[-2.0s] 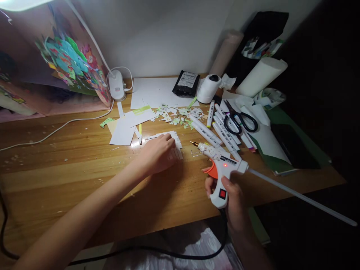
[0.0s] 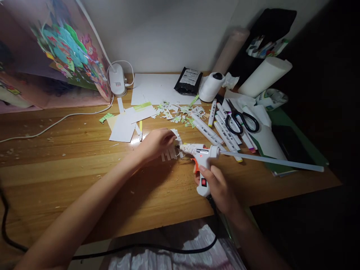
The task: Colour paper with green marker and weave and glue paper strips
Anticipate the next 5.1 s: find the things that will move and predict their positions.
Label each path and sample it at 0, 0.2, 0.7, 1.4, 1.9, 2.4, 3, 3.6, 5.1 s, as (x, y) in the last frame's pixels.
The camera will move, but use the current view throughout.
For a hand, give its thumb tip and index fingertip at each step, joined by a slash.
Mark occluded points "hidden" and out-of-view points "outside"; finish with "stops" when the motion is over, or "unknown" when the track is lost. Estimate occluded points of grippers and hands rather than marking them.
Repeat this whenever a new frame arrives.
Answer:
white hot glue gun with orange trigger: (202, 158) (202, 158) (231, 162) (240, 163) (239, 164) (213, 165) (205, 168) (183, 168) (219, 165)
woven white paper strip mat: (170, 148) (170, 147) (172, 140) (171, 145) (165, 136) (158, 150) stops
left hand: (175, 138)/(174, 142) (174, 138)/(174, 142) (176, 150)/(176, 153) (171, 137)/(171, 136) (163, 128)/(160, 134) (157, 169)/(153, 154) (154, 159)/(155, 159) (151, 152)/(152, 155) (158, 162)/(156, 165)
right hand: (199, 165)/(195, 175) (198, 164)/(195, 175) (224, 170)/(212, 172) (232, 170)/(218, 169) (232, 173)/(218, 171) (208, 177)/(196, 176) (200, 179)/(191, 179) (179, 178)/(177, 186) (218, 175)/(204, 176)

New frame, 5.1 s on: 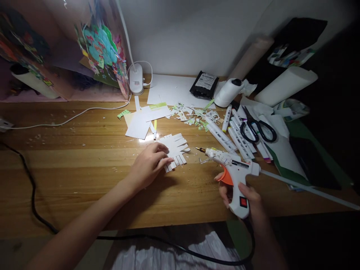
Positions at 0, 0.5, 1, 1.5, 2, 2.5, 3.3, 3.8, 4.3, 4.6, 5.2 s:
white hot glue gun with orange trigger: (236, 170) (232, 172) (228, 171) (205, 167) (219, 169) (219, 169) (204, 167) (204, 167) (215, 172) (229, 174) (237, 173)
woven white paper strip mat: (173, 151) (176, 148) (176, 148) (173, 151) (176, 148) (177, 148) (176, 148) (176, 149) (176, 150) (177, 150) (180, 145)
left hand: (172, 161)/(169, 164) (176, 161)/(170, 155) (175, 156)/(171, 154) (170, 147)/(169, 151) (179, 166)/(172, 154) (178, 163)/(174, 154) (174, 150)/(173, 152) (175, 150)/(173, 152) (173, 154)/(172, 151) (173, 156)/(172, 152) (182, 158)/(180, 150)
right hand: (235, 180)/(218, 179) (230, 181)/(210, 180) (225, 181)/(207, 179) (203, 177)/(198, 189) (215, 178)/(203, 181) (214, 179)/(203, 181) (201, 176)/(196, 186) (201, 176)/(196, 184) (213, 181)/(202, 187) (225, 182)/(211, 184) (233, 182)/(218, 182)

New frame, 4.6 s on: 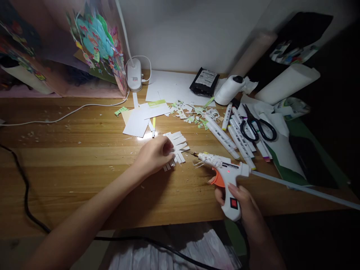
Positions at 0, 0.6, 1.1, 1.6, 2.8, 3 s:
white hot glue gun with orange trigger: (228, 173) (237, 172) (234, 174) (218, 177) (190, 166) (190, 166)
woven white paper strip mat: (175, 149) (180, 143) (178, 149) (170, 149) stops
left hand: (172, 154)/(171, 150) (181, 157)/(179, 148) (174, 150)/(172, 150) (162, 163)/(161, 162) (159, 153)/(163, 154) (158, 152)/(161, 154)
right hand: (224, 182)/(210, 183) (233, 181)/(217, 181) (230, 183)/(212, 183) (215, 187)/(200, 188) (187, 175)/(186, 189) (186, 175)/(185, 189)

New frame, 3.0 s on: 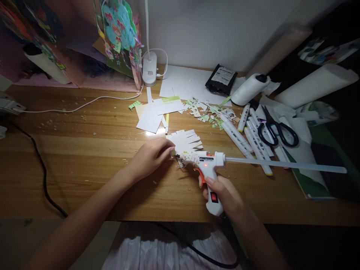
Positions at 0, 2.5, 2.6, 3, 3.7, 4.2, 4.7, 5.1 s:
white hot glue gun with orange trigger: (206, 165) hidden hidden hidden (223, 178) (222, 177) (222, 178) (240, 181)
woven white paper strip mat: (184, 144) (187, 149) (187, 149) (191, 148) stops
left hand: (173, 149)/(175, 150) (188, 168)/(191, 176) (190, 175)/(192, 185) (189, 164)/(186, 162) (184, 155)/(185, 158) (185, 155)/(185, 158) (185, 156)/(185, 159) (187, 161)/(186, 163)

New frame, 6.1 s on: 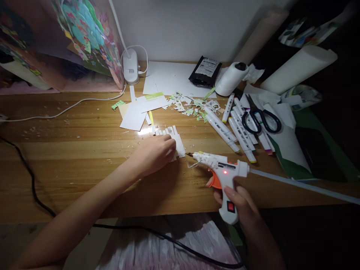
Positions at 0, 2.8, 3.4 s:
white hot glue gun with orange trigger: (225, 173) (237, 172) (215, 168)
woven white paper strip mat: (173, 140) (167, 134) (168, 137)
left hand: (172, 149)/(170, 151) (182, 152)/(178, 154) (179, 147)/(177, 151)
right hand: (222, 183)/(209, 184) (233, 184)/(222, 181) (212, 177)/(206, 185)

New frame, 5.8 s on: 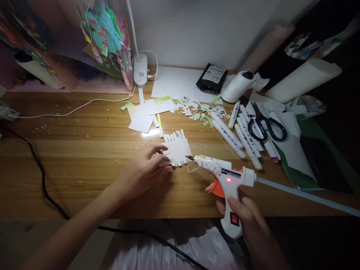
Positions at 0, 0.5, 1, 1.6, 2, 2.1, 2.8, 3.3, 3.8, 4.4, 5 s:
white hot glue gun with orange trigger: (229, 181) (156, 172) (57, 146) (59, 142) stops
woven white paper strip mat: (175, 149) (172, 150) (172, 151) (182, 141) (182, 141) (182, 141) (180, 145) (189, 135) (184, 134) (184, 139) (182, 140)
left hand: (166, 167)/(169, 166) (137, 201)/(139, 189) (41, 164)/(42, 163) (186, 148)/(172, 129) (181, 143)/(173, 135) (180, 143)/(174, 136) (178, 142)/(168, 128) (164, 131)/(160, 120) (181, 144)/(162, 128) (180, 142)/(169, 130) (182, 144)/(177, 146)
right hand: (226, 192)/(208, 189) (155, 197)/(145, 192) (179, 146)/(183, 136) (195, 131)/(200, 133) (185, 145)/(186, 140) (186, 145)/(187, 141) (184, 147)/(184, 143) (194, 137)/(196, 135) (189, 139)/(189, 137) (184, 145)/(186, 137) (183, 148)/(187, 136)

